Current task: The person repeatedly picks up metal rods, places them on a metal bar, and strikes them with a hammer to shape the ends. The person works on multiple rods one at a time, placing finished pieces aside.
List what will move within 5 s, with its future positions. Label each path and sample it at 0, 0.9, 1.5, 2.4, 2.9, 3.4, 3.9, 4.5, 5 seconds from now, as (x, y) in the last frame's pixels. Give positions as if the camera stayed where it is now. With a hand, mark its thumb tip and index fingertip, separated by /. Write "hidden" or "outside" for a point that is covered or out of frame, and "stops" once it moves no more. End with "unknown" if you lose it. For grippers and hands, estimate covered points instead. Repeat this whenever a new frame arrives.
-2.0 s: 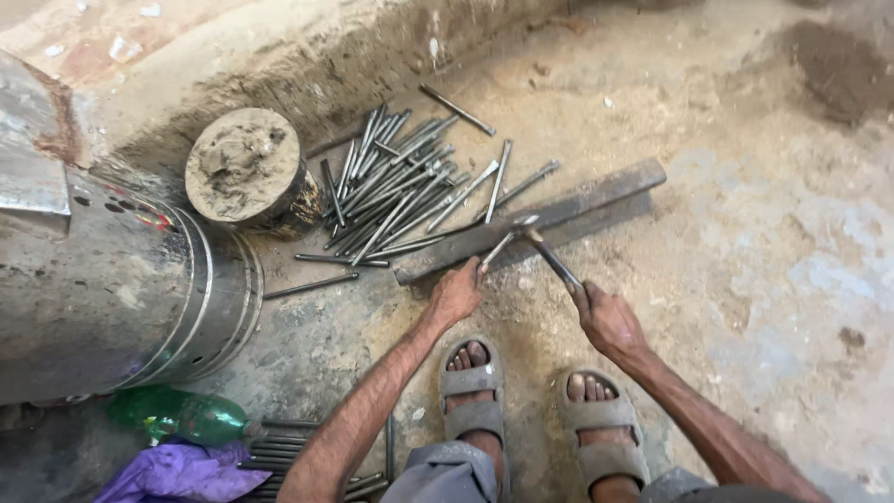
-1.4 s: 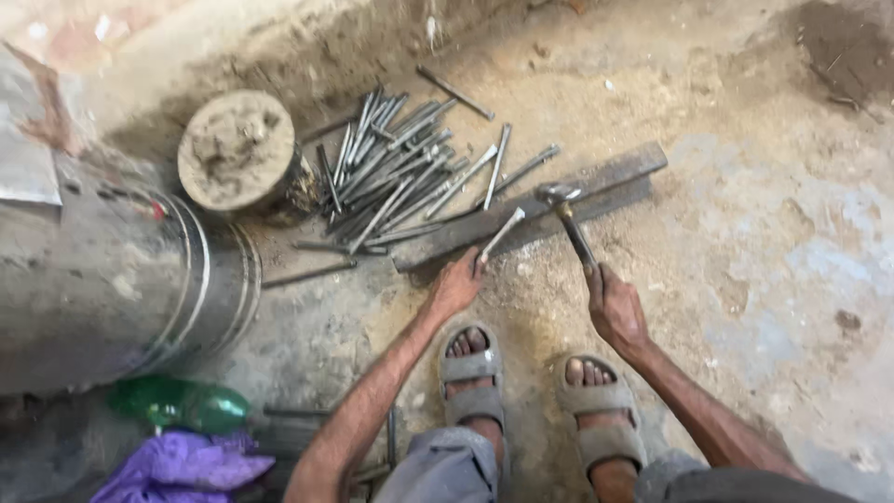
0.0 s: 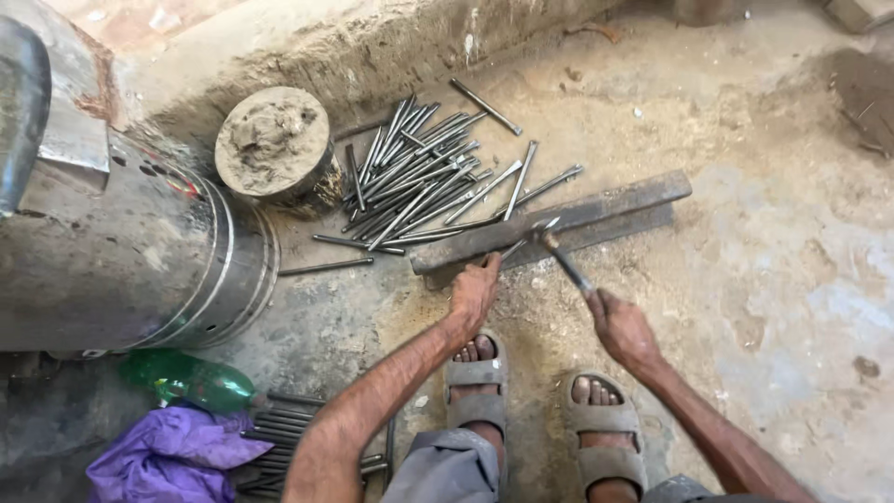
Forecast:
claw hammer: (563, 260) (601, 241) (604, 234) (603, 238) (597, 247) (597, 248) (601, 240) stops
steel rod: hidden hidden hidden (459, 277) (509, 252) (498, 249) (491, 261) (497, 242) (531, 271)
left hand: (485, 267)/(489, 252) (422, 207)/(384, 163) (286, 487)/(271, 453) (431, 303)/(427, 297) (484, 278)/(474, 272) (489, 274)/(484, 274) (535, 243)/(541, 232) (489, 256)/(497, 243) (524, 279)/(515, 285)
right hand: (594, 292)/(597, 306) (614, 273)/(616, 298) (617, 267)/(621, 289) (614, 265)/(620, 291) (615, 279)/(613, 306) (618, 286)/(611, 309) (618, 272)/(616, 296) stops

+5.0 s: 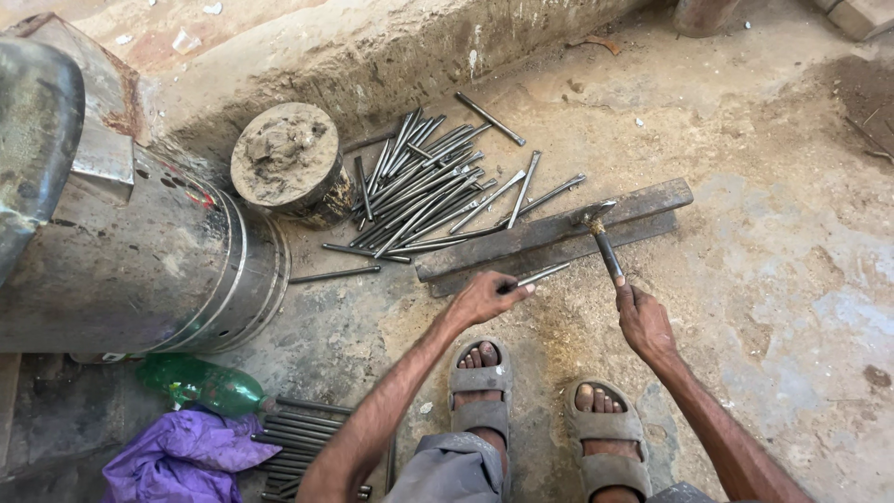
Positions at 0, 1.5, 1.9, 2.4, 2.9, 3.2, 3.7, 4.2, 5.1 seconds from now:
claw hammer: (605, 249) (589, 222) (594, 251) (597, 248) (607, 251) (593, 253) (594, 259) (592, 259) (568, 228)
steel rod: (534, 278) (521, 257) (522, 256) (522, 256) (515, 247) (532, 284) (512, 257) (508, 253) (503, 246)
left hand: (527, 285)/(518, 292) (502, 262)/(498, 280) (503, 262)/(497, 280) (504, 259)/(494, 275) (507, 257)/(486, 244) (528, 297)/(513, 291) (498, 267)/(493, 276) (496, 259)/(488, 261) (486, 253)/(482, 247)
right hand: (620, 279)/(619, 310) (618, 264)/(615, 294) (618, 279)/(617, 292) (617, 274)/(619, 262) (625, 282)/(626, 300) (612, 289)/(618, 305) (612, 293)/(615, 310) (610, 295)/(614, 315) (596, 265)/(591, 292)

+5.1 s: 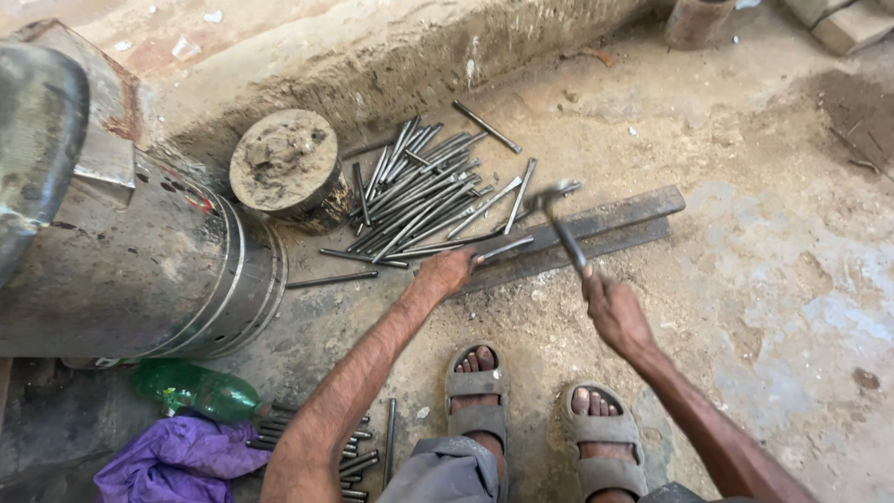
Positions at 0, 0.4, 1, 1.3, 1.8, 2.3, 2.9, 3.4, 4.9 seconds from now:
claw hammer: (563, 233) (628, 215) (564, 259) (563, 256) (564, 268) (560, 257) (591, 215) (565, 254) (568, 265)
steel rod: (499, 251) (499, 254) (491, 255) (492, 256) (497, 264) (497, 261) (493, 263) (497, 262) (495, 314)
left hand: (482, 258)/(478, 252) (481, 265)/(478, 264) (479, 264)/(477, 256) (483, 269)/(477, 260) (488, 280)/(473, 271) (478, 274)/(469, 270) (471, 267)/(468, 266) (475, 269)/(473, 268) (500, 310)/(492, 312)
right hand: (590, 270)/(585, 296) (612, 266)/(599, 280) (582, 289)/(587, 305) (586, 287)/(592, 295) (586, 299)/(591, 315) (587, 291)/(586, 303) (612, 269)/(608, 285) (588, 293)/(595, 310) (586, 295)/(591, 314)

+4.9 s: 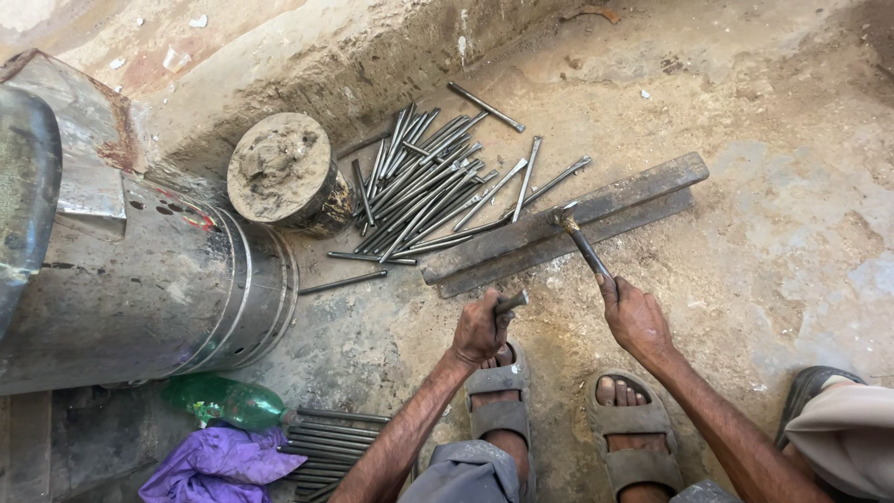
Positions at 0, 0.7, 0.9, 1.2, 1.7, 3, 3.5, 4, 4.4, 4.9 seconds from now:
claw hammer: (583, 246) (572, 247) (572, 233) (588, 243) (574, 252) (587, 229) (563, 262) (571, 256) (591, 250) (574, 241)
steel rod: (507, 306) (507, 249) (509, 248) (508, 247) (500, 252) (509, 253) (501, 258) (504, 254) (508, 247) (523, 247)
left hand: (512, 302)/(505, 304) (486, 260)/(483, 261) (485, 260)/(482, 261) (483, 261)/(481, 260) (495, 256)/(481, 255) (485, 275)/(483, 274) (483, 270)/(482, 269) (490, 269)/(482, 265) (498, 271)/(489, 265) (504, 267)/(498, 266)
right hand: (604, 278)/(611, 296) (599, 278)/(606, 300) (603, 266)/(606, 286) (599, 272)/(599, 280) (589, 281)/(600, 296) (596, 283)/(600, 278) (590, 289)/(599, 303) (592, 283)/(606, 298) (606, 283)/(615, 306) (598, 277)/(607, 301)

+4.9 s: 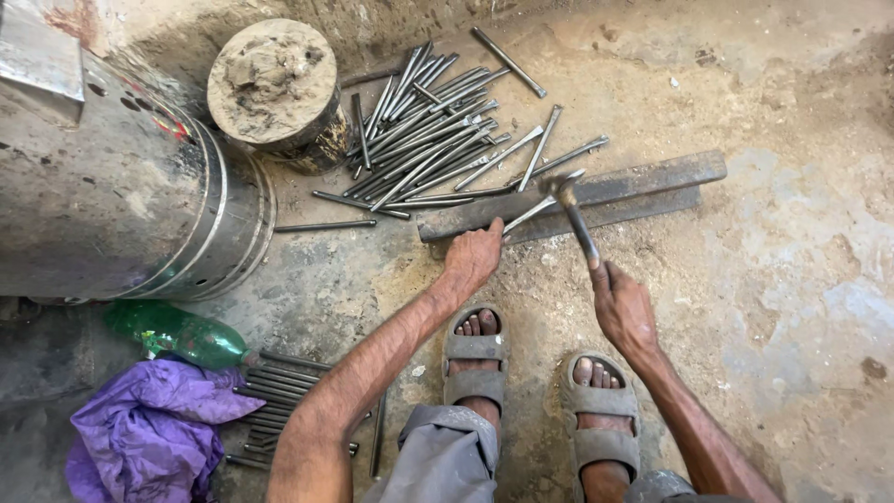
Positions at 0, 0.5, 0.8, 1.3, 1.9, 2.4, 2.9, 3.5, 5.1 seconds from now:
claw hammer: (577, 221) (601, 220) (578, 248) (598, 250) (599, 246) (598, 247) (614, 233) (603, 231) hidden
steel rod: (521, 219) (521, 220) (516, 215) (518, 220) (562, 250) (567, 234) (534, 227) (530, 222) hidden
left hand: (498, 237)/(492, 234) (501, 236)/(492, 235) (494, 235)/(489, 230) (503, 236)/(490, 235) (554, 280)/(550, 285) (565, 273)/(566, 289) (527, 244)/(512, 249) (516, 239)/(503, 245) (327, 422)/(319, 414)
right hand: (596, 261)/(597, 285) (612, 268)/(609, 284) (597, 285)/(602, 302) (606, 287)/(603, 310) (608, 284)/(603, 306) (602, 284)/(598, 308) (619, 278)/(610, 300) (615, 264)/(616, 283) unknown

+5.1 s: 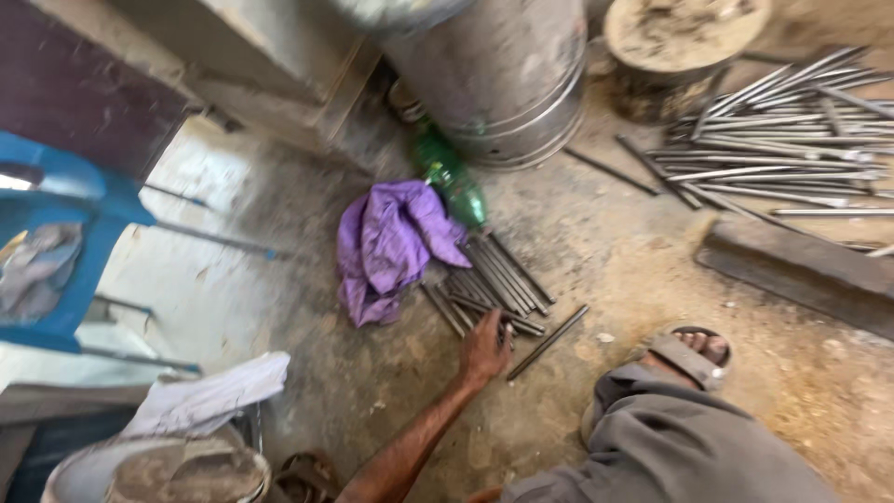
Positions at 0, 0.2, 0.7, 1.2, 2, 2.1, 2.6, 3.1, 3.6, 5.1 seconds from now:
steel rod: hidden hidden hidden (591, 230) outside (878, 321) (878, 302) (864, 288) (854, 284) (861, 287)
left hand: (510, 322)/(507, 312) (467, 311)/(463, 288) (478, 319)/(483, 290) (576, 270)/(584, 270) (861, 324)/outside (869, 322)/outside (858, 307)/(853, 297) (830, 291)/(810, 281) (818, 283)/(789, 272) (821, 286)/(801, 273)

